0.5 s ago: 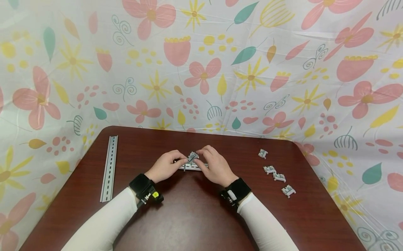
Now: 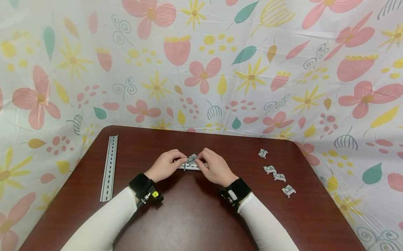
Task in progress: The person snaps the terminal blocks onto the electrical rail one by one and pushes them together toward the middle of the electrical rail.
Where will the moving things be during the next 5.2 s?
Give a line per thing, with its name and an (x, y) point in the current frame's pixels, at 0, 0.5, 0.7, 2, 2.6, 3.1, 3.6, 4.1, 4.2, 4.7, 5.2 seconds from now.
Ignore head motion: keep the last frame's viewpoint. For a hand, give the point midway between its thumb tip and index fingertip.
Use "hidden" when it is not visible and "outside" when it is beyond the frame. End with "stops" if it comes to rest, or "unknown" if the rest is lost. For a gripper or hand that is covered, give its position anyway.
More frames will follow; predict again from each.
left hand: (194, 161) (194, 158) (196, 160) (194, 158) (195, 156) (197, 158) (195, 159) (188, 164) (187, 164) stops

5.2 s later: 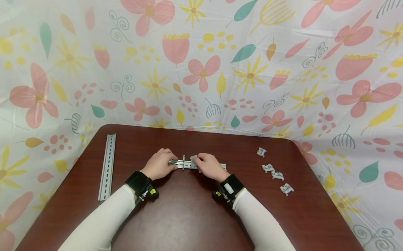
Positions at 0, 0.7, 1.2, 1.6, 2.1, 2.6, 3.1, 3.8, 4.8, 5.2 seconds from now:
right hand: (201, 162) (198, 161) (195, 162) (195, 162) (195, 163) (194, 165) (194, 165) (192, 164) (198, 158) (212, 156)

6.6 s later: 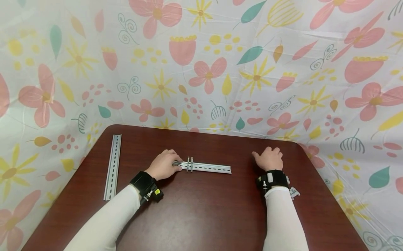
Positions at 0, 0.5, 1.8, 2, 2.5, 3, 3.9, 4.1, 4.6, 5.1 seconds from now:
gray terminal block: hidden hidden hidden hidden (244, 147) (232, 146) (215, 148) (212, 150) (199, 156) (193, 162)
left hand: (188, 166) (188, 166) (188, 166) (188, 166) (188, 166) (188, 166) (189, 164) (189, 161) (193, 155) (195, 158)
right hand: (268, 152) (267, 153) (267, 156) (264, 156) (250, 148) (239, 148) (222, 151) (218, 153) (206, 160) (199, 164)

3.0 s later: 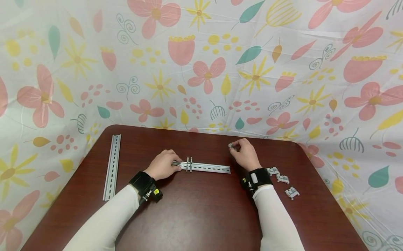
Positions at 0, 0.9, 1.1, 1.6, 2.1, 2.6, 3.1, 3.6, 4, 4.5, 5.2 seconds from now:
gray terminal block: (232, 146) (215, 148) (211, 150) (198, 156) (192, 162) (191, 163) (190, 161) (190, 161) (190, 161) (195, 156) (201, 156)
left hand: (188, 166) (188, 164) (188, 161) (192, 155) (194, 158) (193, 159) (191, 157) (191, 159) (191, 160) (191, 158) (188, 164)
right hand: (238, 148) (221, 151) (218, 153) (205, 160) (199, 164) (197, 165) (199, 163) (199, 162) (200, 163) (204, 160) (208, 162)

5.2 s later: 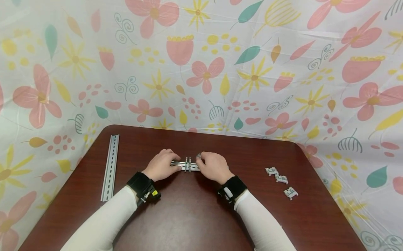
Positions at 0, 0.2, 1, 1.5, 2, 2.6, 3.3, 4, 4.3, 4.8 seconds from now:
right hand: (207, 162) (208, 163) (203, 162) (202, 163) (201, 164) (201, 165) (202, 166) stops

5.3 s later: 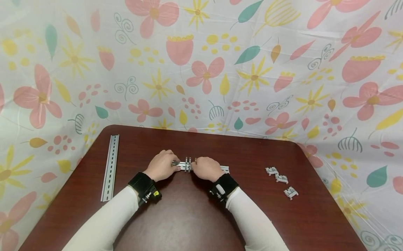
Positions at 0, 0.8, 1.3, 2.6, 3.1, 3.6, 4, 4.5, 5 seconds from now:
slotted metal rail: (194, 167) (193, 167) (193, 168) (192, 167) (192, 165) (193, 154) (194, 146) (195, 141) (196, 139)
gray terminal block: (186, 164) (187, 164) (189, 165) (192, 165) (192, 163) (192, 152) (192, 144) (193, 139) (193, 137)
gray terminal block: (190, 165) (190, 165) (191, 165) (193, 165) (193, 163) (193, 152) (194, 144) (194, 139) (195, 137)
gray terminal block: (195, 161) (195, 164) (195, 165) (195, 165) (195, 163) (195, 152) (195, 144) (195, 139) (196, 137)
left hand: (186, 166) (190, 168) (194, 170) (185, 168) (178, 163) (178, 152) (178, 143) (180, 139) (181, 137)
right hand: (201, 168) (202, 173) (202, 172) (209, 173) (217, 168) (221, 157) (222, 148) (223, 143) (223, 141)

